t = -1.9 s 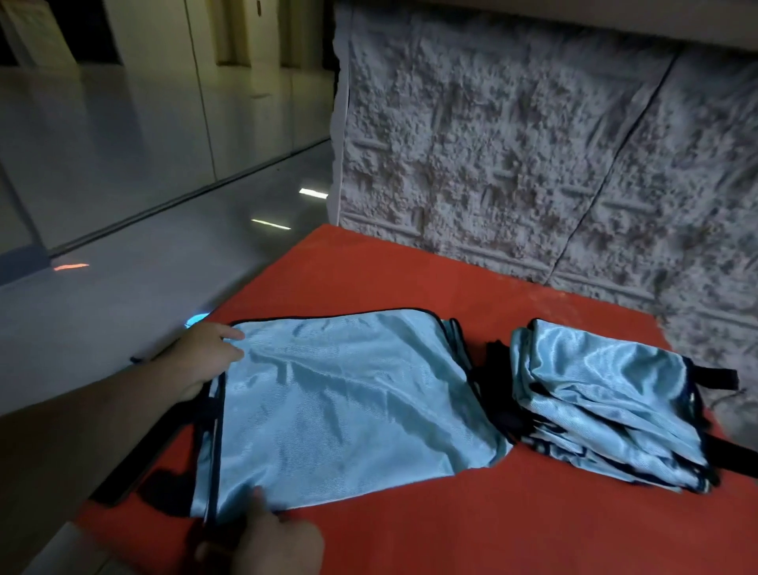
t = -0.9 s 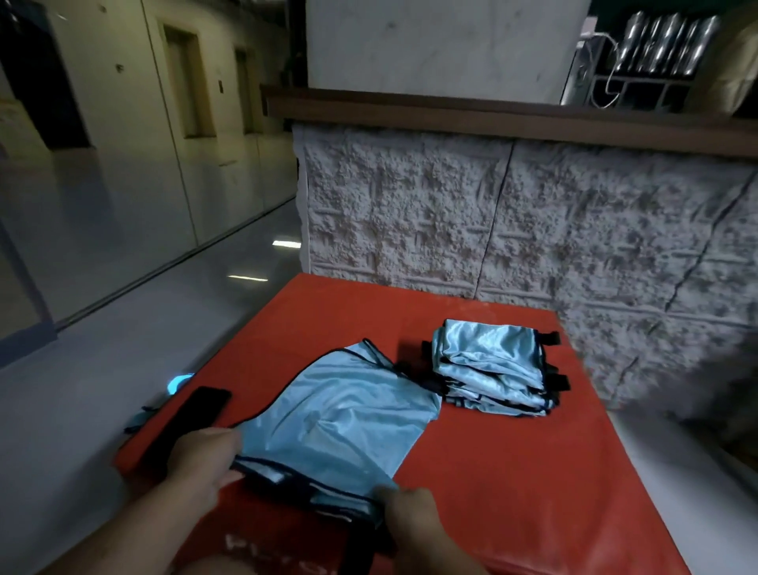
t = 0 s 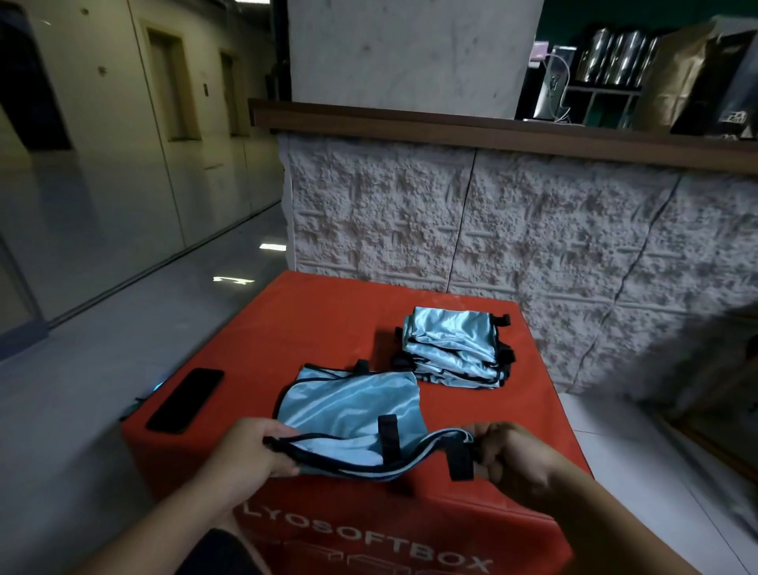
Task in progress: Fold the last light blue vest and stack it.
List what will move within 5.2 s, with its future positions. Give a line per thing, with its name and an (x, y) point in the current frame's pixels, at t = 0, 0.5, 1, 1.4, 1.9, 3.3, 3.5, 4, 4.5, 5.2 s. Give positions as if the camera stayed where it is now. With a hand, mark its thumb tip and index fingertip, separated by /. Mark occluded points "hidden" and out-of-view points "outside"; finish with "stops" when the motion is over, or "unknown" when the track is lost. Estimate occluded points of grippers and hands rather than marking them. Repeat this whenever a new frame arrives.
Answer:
light blue vest with black trim: (358, 427) (363, 441) (367, 426) (359, 426) (360, 420) (344, 423) (340, 423) (356, 404) (390, 407) (389, 415)
left hand: (292, 478)/(303, 448) (292, 491)/(297, 477) (314, 387)/(316, 386) (303, 382)/(300, 374) (360, 414)/(355, 386) (282, 403)/(277, 396) (278, 404)/(273, 401) (296, 376)/(298, 365) (380, 347)/(372, 340) (371, 397)/(354, 399)
right hand: (484, 467)/(446, 450) (488, 499)/(472, 500) (429, 384)/(430, 395) (416, 372)/(423, 389) (364, 414)/(374, 383) (306, 491)/(298, 460) (298, 491)/(303, 475) (336, 428)/(346, 441) (422, 418)/(415, 424) (415, 423)/(428, 436)

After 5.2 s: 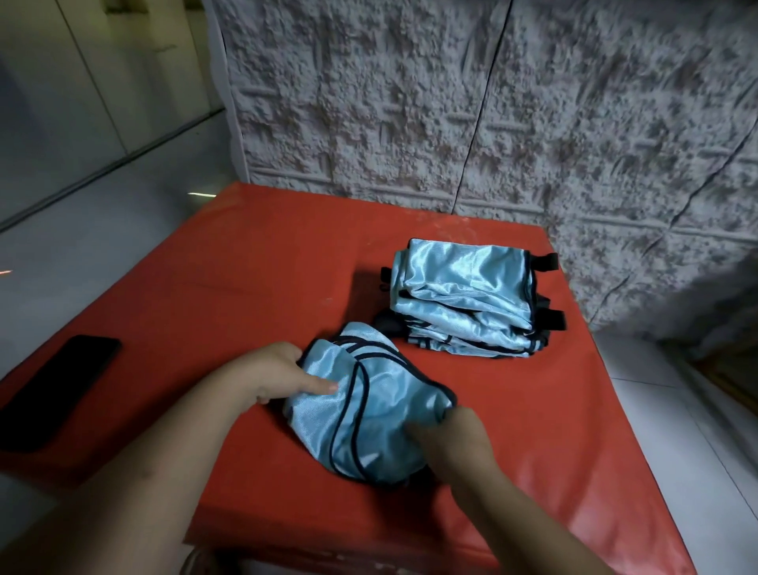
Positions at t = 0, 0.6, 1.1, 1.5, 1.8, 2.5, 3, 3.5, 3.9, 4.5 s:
light blue vest with black trim: (367, 409) (367, 398) (349, 392) (434, 254) (476, 267) (469, 285) (465, 289) (467, 289) (459, 282) (469, 281)
left hand: (340, 385)/(316, 381) (343, 390)/(336, 362) (322, 386)/(324, 355) (390, 254)/(385, 222) (447, 253)/(427, 237) (461, 286)/(455, 249) (449, 283)/(452, 258) (448, 286)/(452, 253) (415, 263)/(424, 250) (427, 274)/(401, 283)
right hand: (406, 419)/(425, 440) (375, 433)/(412, 390) (385, 387)/(389, 373) (498, 243)/(499, 225) (530, 259)/(543, 243) (478, 289)/(489, 269) (478, 293)/(484, 277) (477, 292)/(484, 278) (481, 255)/(485, 249) (493, 298)/(544, 296)

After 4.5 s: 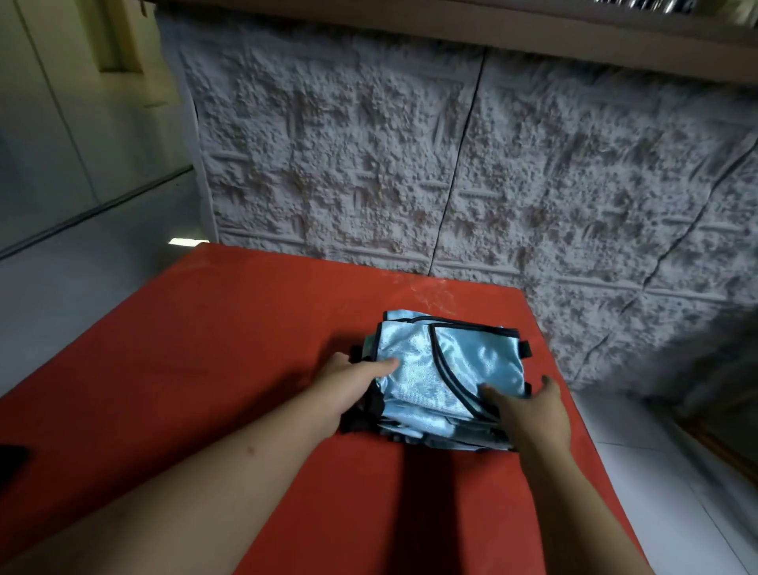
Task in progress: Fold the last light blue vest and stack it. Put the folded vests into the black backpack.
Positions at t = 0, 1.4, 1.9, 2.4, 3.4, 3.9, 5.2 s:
light blue vest with black trim: (448, 365) (459, 495) (443, 493) outside hidden hidden outside
stack of folded light blue vests: (441, 409) outside outside outside hidden hidden outside
right hand: (474, 385)/(529, 378) (508, 560)/(503, 549) outside outside unknown

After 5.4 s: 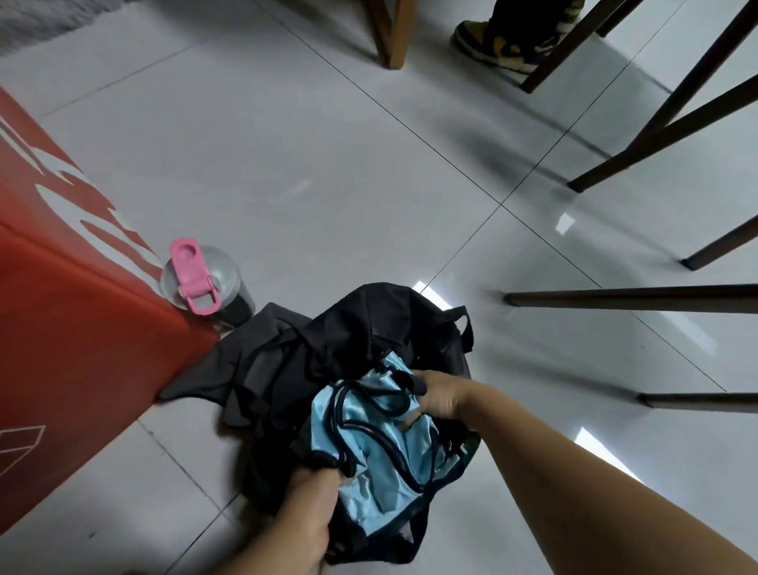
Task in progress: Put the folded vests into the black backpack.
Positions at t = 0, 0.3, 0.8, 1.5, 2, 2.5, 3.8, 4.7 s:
light blue vest with black trim: (377, 445) (397, 447) (387, 427) (382, 397) (378, 405) (372, 416) (397, 323) (397, 323)
stack of folded light blue vests: (377, 459) (394, 461) (386, 438) (381, 409) (376, 416) (373, 425) (402, 329) (402, 329)
black backpack: (367, 362) (418, 378) (405, 366) (380, 359) (381, 351) (383, 351) (400, 355) (392, 344)
left hand: (353, 473)/(350, 461) (362, 446)/(360, 394) (348, 442)/(337, 400) (304, 432)/(317, 409) (325, 353)/(339, 346) (377, 338)/(373, 343) (306, 339)/(282, 334) (271, 344)/(278, 302)
right hand: (393, 434)/(382, 394) (405, 476)/(409, 446) (402, 415)/(392, 418) (386, 385)/(386, 376) (378, 397)/(379, 379) (358, 395)/(363, 390) (407, 375)/(402, 369) (435, 343)/(433, 348)

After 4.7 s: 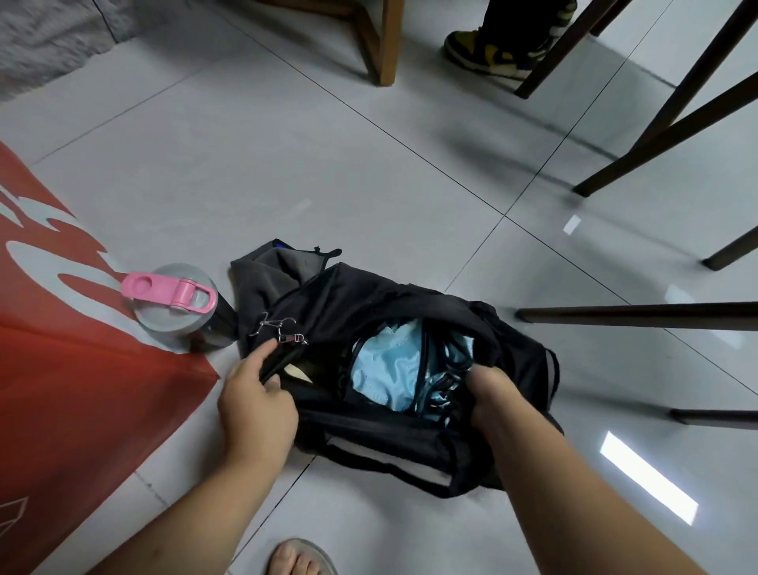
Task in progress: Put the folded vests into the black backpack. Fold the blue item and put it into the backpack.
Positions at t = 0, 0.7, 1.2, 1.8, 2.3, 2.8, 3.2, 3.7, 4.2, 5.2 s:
light blue vest with black trim: (405, 368) (405, 368) (430, 367) (422, 379) (391, 351) (378, 384) (378, 384) (378, 384) hidden hidden
stack of folded light blue vests: (411, 373) (411, 373) (430, 374) (422, 388) (390, 368) (382, 395) (382, 395) (382, 395) hidden hidden
black backpack: (397, 379) (402, 378) (411, 375) (411, 375) (395, 373) (399, 374) (376, 385) (376, 385) hidden hidden
blue and gray cloth: (270, 275) (270, 275) (270, 275) (270, 275) (270, 275) (274, 279) (292, 260) outside hidden hidden
left hand: (267, 387)/(274, 341) (424, 387)/(441, 387) (400, 365)/(432, 322) (407, 358)/(420, 324) (364, 317)/(383, 301) (292, 324)/(301, 314) (271, 259)/(303, 252) unknown
right hand: (444, 371)/(442, 376) (463, 369)/(452, 376) (456, 388)/(467, 342) (451, 380)/(465, 381) (372, 370)/(384, 321) (366, 333)/(375, 343) (334, 278)/(341, 226) outside unknown

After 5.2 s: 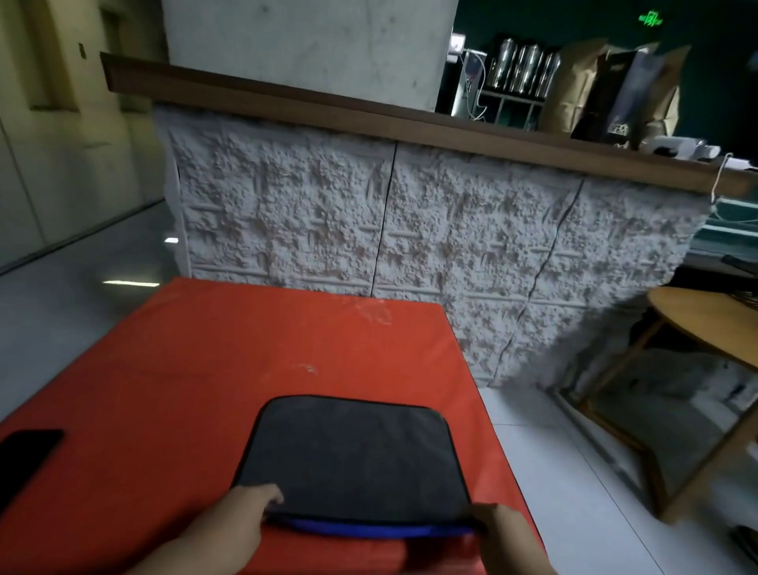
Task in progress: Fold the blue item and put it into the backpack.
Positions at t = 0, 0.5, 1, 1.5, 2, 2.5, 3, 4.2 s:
blue and gray cloth: (353, 465) (358, 443) (358, 435) (355, 431) (377, 439) (330, 439) (338, 428) (388, 469)
left hand: (271, 500)/(286, 493) (288, 408)/(289, 407) (287, 401)/(279, 390) (365, 429)/(366, 402) (388, 440)/(381, 413) (287, 438)/(291, 425) (296, 419)/(287, 441) (359, 467)/(344, 459)
right hand: (462, 514)/(442, 503) (452, 425)/(448, 418) (438, 403)/(447, 412) (438, 441)/(450, 445) (456, 426)/(456, 402) (356, 397)/(352, 376) (309, 449)/(299, 428) (426, 473)/(438, 485)

